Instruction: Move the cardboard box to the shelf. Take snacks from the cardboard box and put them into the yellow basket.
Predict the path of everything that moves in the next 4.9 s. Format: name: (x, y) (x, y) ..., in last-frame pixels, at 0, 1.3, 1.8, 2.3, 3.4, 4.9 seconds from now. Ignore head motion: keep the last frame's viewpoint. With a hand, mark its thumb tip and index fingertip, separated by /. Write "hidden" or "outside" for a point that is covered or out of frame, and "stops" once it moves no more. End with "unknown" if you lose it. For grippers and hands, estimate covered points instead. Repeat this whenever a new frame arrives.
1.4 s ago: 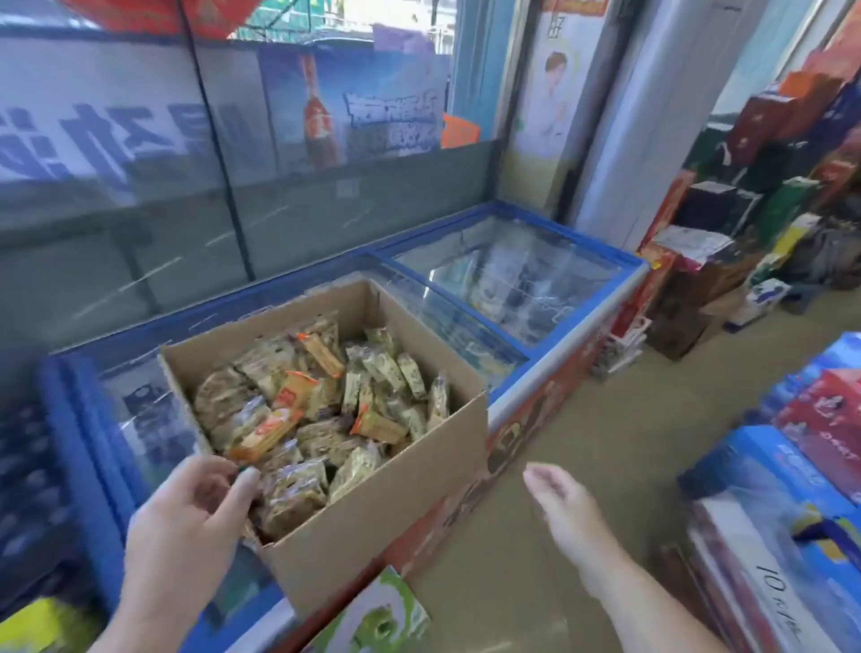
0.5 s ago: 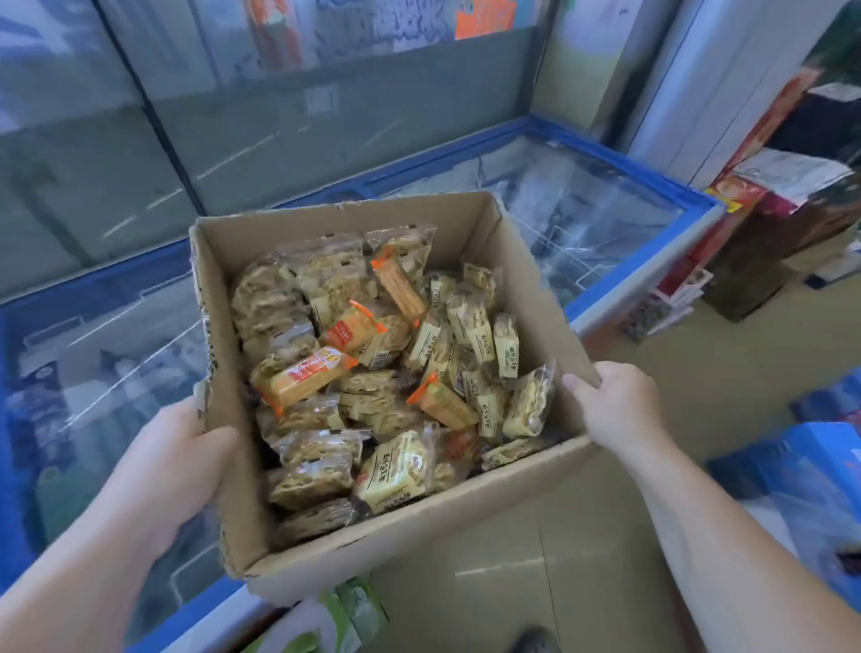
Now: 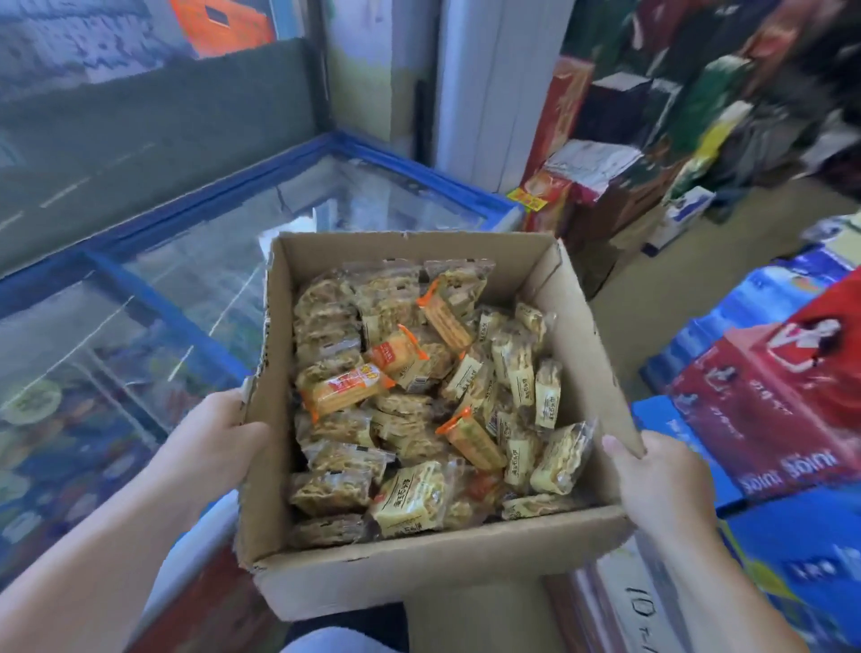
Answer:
open cardboard box: (430, 417) (747, 139) (788, 106) (857, 105) outside outside
pair of orange-ended snack packets: (363, 376) (363, 376) (363, 376) (363, 376) (363, 376) outside
bunch of orange-ended snack packets: (472, 440) (472, 440) (472, 440) (472, 440) (472, 440) outside
left hand: (254, 447)/(274, 438) (666, 128)/(664, 126) (721, 101)/(722, 98) (794, 97)/(789, 96) outside outside
right hand: (610, 439)/(641, 478) (818, 198)/(826, 200) (858, 149)/(858, 157) outside outside outside

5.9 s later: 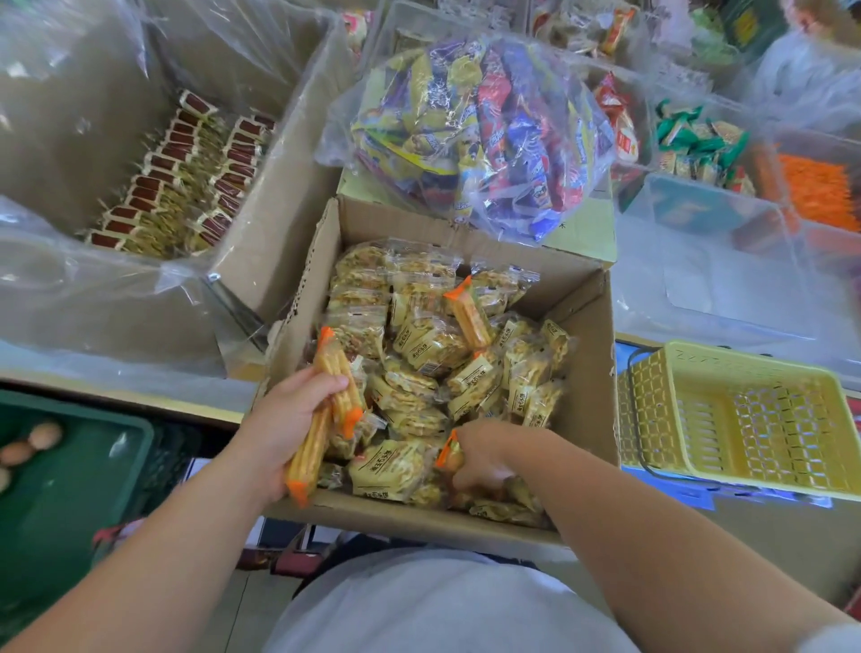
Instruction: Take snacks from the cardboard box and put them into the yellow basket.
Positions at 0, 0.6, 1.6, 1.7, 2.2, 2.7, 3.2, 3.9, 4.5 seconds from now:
pair of orange-ended snack packets: (326, 415) (327, 412) (329, 408) (328, 400) (471, 366) (737, 413) (765, 391) (800, 400) hidden
bunch of orange-ended snack packets: (449, 454) (457, 485) (459, 478) (458, 465) (651, 356) (811, 417) (776, 428) (822, 435) hidden
bunch of orange-ended snack packets: (468, 315) (468, 315) (468, 315) (468, 315) (468, 315) (468, 315) (468, 315) (468, 315) (448, 334)
left hand: (343, 380)/(358, 377) (351, 375)/(358, 368) (347, 364)/(355, 357) (343, 359)/(353, 352) (461, 323)/(478, 319) (696, 385)/(705, 378) (741, 413)/(734, 402) (547, 367)/(523, 339) (404, 458)/(389, 384)
right hand: (456, 480)/(475, 472) (466, 502)/(482, 492) (479, 512)/(465, 471) (478, 500)/(468, 467) (600, 363)/(601, 331) (758, 419)/(753, 403) (745, 416)/(727, 390) (652, 368)/(661, 360) (451, 360)/(459, 325)

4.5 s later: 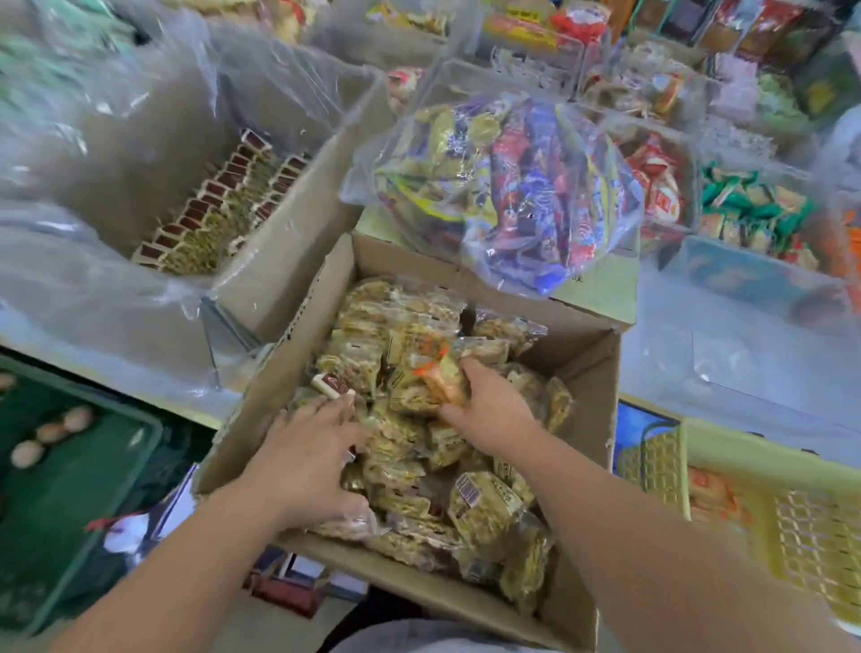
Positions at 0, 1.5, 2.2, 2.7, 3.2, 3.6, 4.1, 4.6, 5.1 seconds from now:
bunch of orange-ended snack packets: (443, 378) (339, 468) (361, 494) (355, 498) (394, 518) (398, 517) (460, 435) (420, 438) (428, 440)
left hand: (371, 501)/(374, 420) (320, 488)/(309, 473) (288, 487)/(275, 505) (295, 499)/(299, 466) (357, 464)/(325, 395) (343, 456)/(324, 426) (415, 502)/(396, 480) (335, 401)/(332, 402) (370, 450)/(343, 426)
right hand: (441, 405)/(457, 370) (326, 482)/(334, 485) (341, 493)/(363, 498) (333, 530)/(355, 470) (401, 533)/(411, 505) (394, 541)/(398, 497) (441, 457)/(461, 420) (405, 460)/(425, 426) (413, 453)/(435, 422)

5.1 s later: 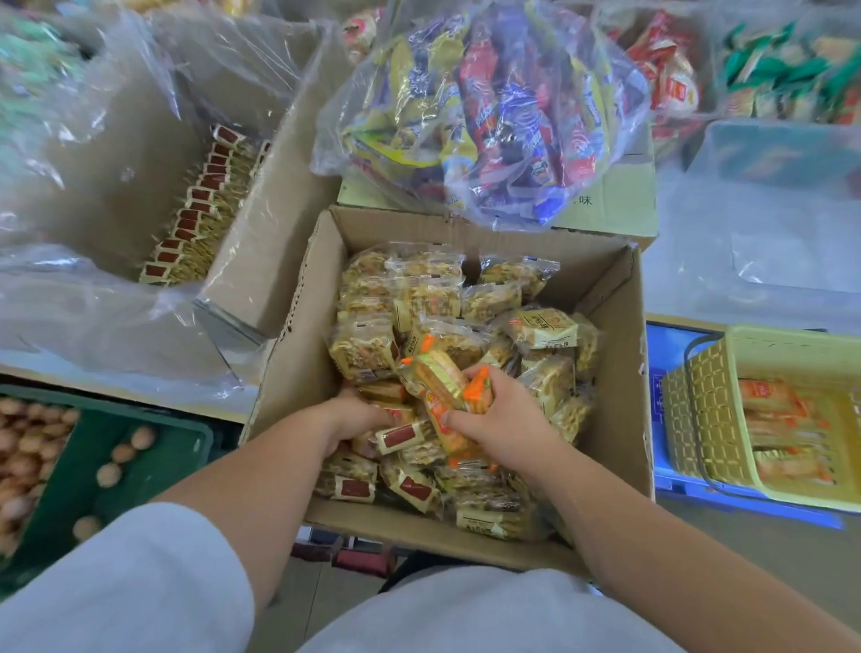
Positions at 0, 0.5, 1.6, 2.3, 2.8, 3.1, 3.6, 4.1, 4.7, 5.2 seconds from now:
bunch of orange-ended snack packets: (451, 400) (456, 392) (494, 391) (637, 380) outside outside outside outside hidden hidden
bunch of orange-ended snack packets: (382, 400) (387, 395) (392, 395) (419, 388) outside outside outside outside hidden hidden
left hand: (401, 419)/(372, 401) (398, 397)/(391, 399) (412, 378)/(407, 379) (398, 364)/(379, 359) (731, 412)/(740, 408) (818, 404)/(815, 396) (823, 441)/(798, 388) (481, 417)/(445, 385) (384, 430)/(363, 388) (450, 392)/(441, 351)
right hand: (437, 415)/(456, 381) (445, 410)/(463, 376) (481, 413)/(500, 373) (583, 402)/(591, 353) outside (831, 457)/(814, 384) (857, 426)/(827, 400) (668, 403)/(653, 382) (435, 398)/(469, 329) (408, 504)/(412, 442)

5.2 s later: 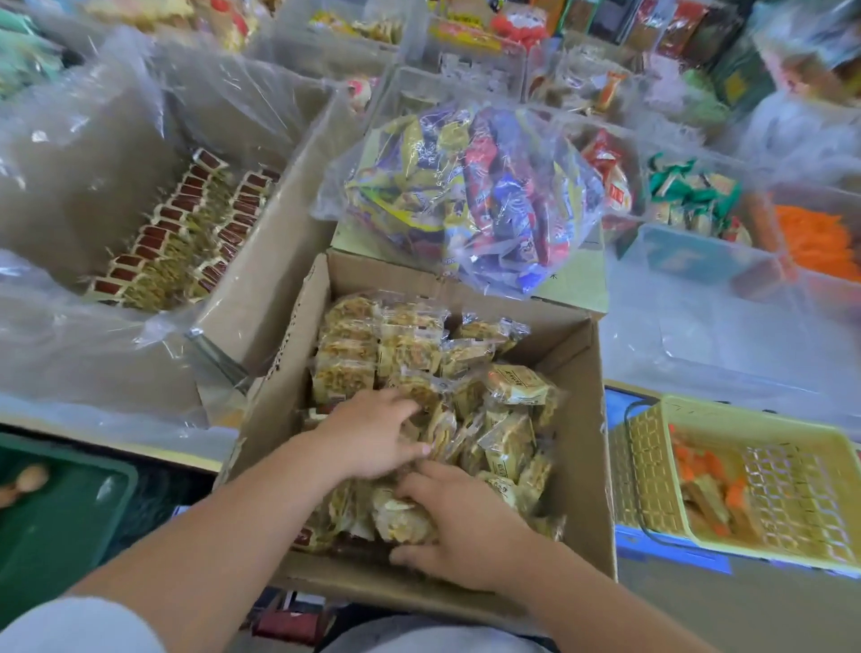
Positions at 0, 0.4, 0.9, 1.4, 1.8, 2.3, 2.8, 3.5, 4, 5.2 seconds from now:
bunch of orange-ended snack packets: hidden hidden hidden (467, 345) (467, 345) (440, 354) (438, 368) (410, 360) (410, 369) (530, 386)
left hand: (431, 441)/(419, 399) (413, 493)/(390, 456) (408, 423)/(395, 371) (484, 400)/(470, 358) (446, 441)/(459, 396) (433, 407)/(430, 384) (423, 376)/(401, 344) (403, 413)/(396, 372) (402, 416)/(395, 357) (419, 405)/(405, 365)
right hand: (391, 556)/(393, 491) (496, 366)/(515, 347) (447, 386)/(485, 347) (441, 486)/(457, 419) (492, 320)/(493, 341) (429, 332)/(443, 355) (414, 358)/(410, 355) (393, 342)/(388, 369) (401, 375)/(399, 391) (515, 386)/(503, 364)

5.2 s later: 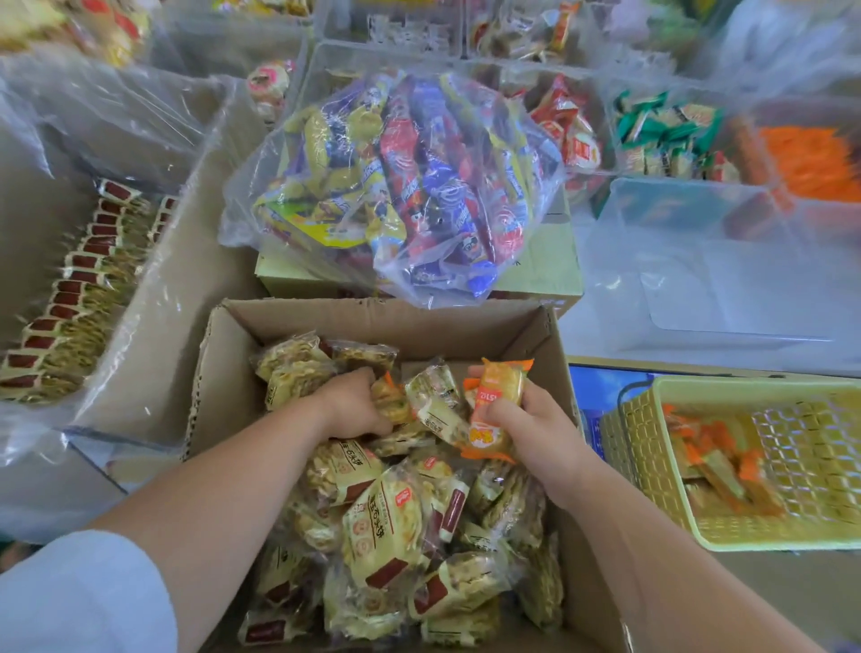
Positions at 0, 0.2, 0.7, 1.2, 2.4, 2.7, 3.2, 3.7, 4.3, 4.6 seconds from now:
bunch of orange-ended snack packets: (495, 408) (531, 418) (767, 458) (766, 474) (738, 478) (738, 478) hidden hidden hidden hidden
bunch of orange-ended snack packets: (389, 399) (391, 380) (638, 465) (752, 489) (701, 462) (701, 462) hidden hidden hidden hidden
bunch of orange-ended snack packets: hidden hidden hidden hidden hidden hidden (275, 378) (284, 379) (285, 404) (283, 398)
left hand: (389, 431)/(372, 384) (389, 419)/(377, 371) (670, 513)/(650, 437) (757, 523)/(740, 446) (337, 386)/(265, 326) (345, 392)/(302, 363) (396, 462)/(368, 389) (349, 485)/(304, 399) (342, 490)/(307, 411) (343, 490)/(309, 410)
right hand: (477, 412)/(463, 385) (514, 419)/(498, 375) (755, 464)/(721, 416) (783, 491)/(752, 448) (428, 484)/(426, 423) (437, 471)/(443, 423) (350, 338)/(352, 320) (298, 412)/(286, 349) (316, 434)/(278, 352) (316, 426)/(279, 351)

